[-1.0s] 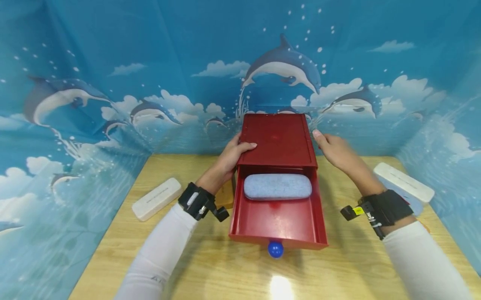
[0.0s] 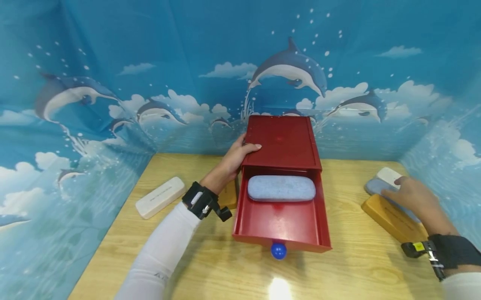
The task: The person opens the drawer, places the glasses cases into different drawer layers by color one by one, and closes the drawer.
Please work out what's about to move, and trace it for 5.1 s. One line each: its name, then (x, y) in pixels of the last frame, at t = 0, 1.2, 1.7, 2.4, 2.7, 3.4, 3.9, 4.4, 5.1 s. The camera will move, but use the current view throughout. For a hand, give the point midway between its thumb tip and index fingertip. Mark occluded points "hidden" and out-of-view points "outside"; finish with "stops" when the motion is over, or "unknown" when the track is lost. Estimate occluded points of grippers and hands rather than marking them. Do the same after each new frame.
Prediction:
light blue glasses case: (391, 197) (386, 193) (387, 189) (387, 184) (387, 174) (361, 155) (338, 156) (296, 184) (275, 207)
right hand: (390, 188) (389, 200) unknown

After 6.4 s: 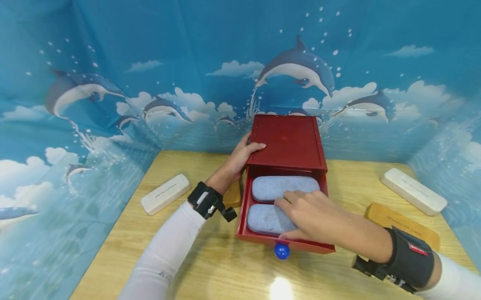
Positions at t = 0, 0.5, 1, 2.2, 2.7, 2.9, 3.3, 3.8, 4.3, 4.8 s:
red drawer with blue knob: (273, 237) (273, 237) (273, 237) (273, 237) (273, 237) (285, 206) (286, 202) (287, 197) (288, 213) (288, 209)
right hand: (277, 223) (280, 221) (285, 230) (282, 273) (281, 271) (282, 268) (283, 259) (286, 251) (289, 243) (290, 234)

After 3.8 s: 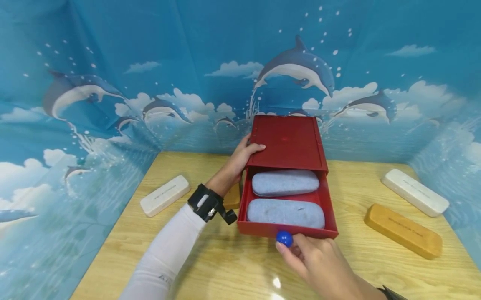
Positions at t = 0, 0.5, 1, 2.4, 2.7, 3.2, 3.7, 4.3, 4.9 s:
red drawer with blue knob: (286, 198) (287, 216) (287, 211) (287, 182) (287, 179) stops
right hand: (285, 253) (289, 246) (290, 237) (288, 202) (289, 198) (288, 193) (287, 192) (283, 191) (283, 201)

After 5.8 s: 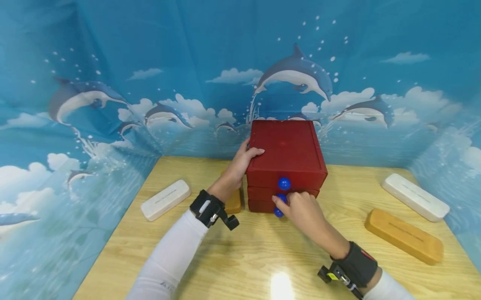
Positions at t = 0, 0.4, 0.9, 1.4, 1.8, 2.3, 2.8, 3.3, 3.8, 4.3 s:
red drawer with blue knob: (283, 194) (282, 196) (283, 198) (283, 201) (283, 204) (284, 209) (285, 213) (285, 217) (285, 219) (285, 222)
right hand: (281, 206) (282, 208) (282, 212) (283, 220) (285, 230) (283, 239) (286, 249) (286, 256) (285, 260) (286, 266)

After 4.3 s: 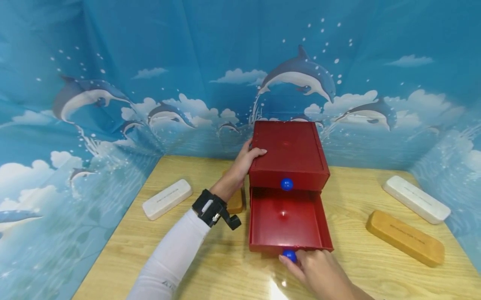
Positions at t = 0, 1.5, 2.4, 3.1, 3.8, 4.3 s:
orange glasses case: (405, 238) (405, 238) (405, 238) (391, 231) stops
right hand: (288, 267) (287, 288) (347, 231) (375, 222) stops

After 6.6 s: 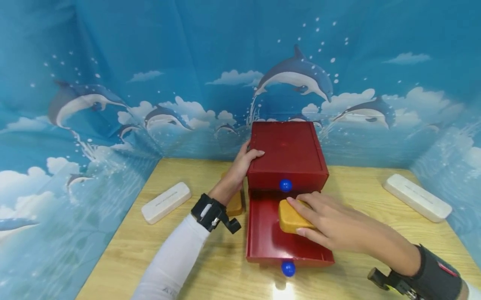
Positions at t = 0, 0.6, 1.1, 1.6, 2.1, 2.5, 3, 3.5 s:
orange glasses case: (304, 217) (280, 220) (280, 215) (282, 208) stops
right hand: (291, 216) (264, 221) (265, 218) (265, 211) (267, 212) (268, 222) (294, 179) (317, 151)

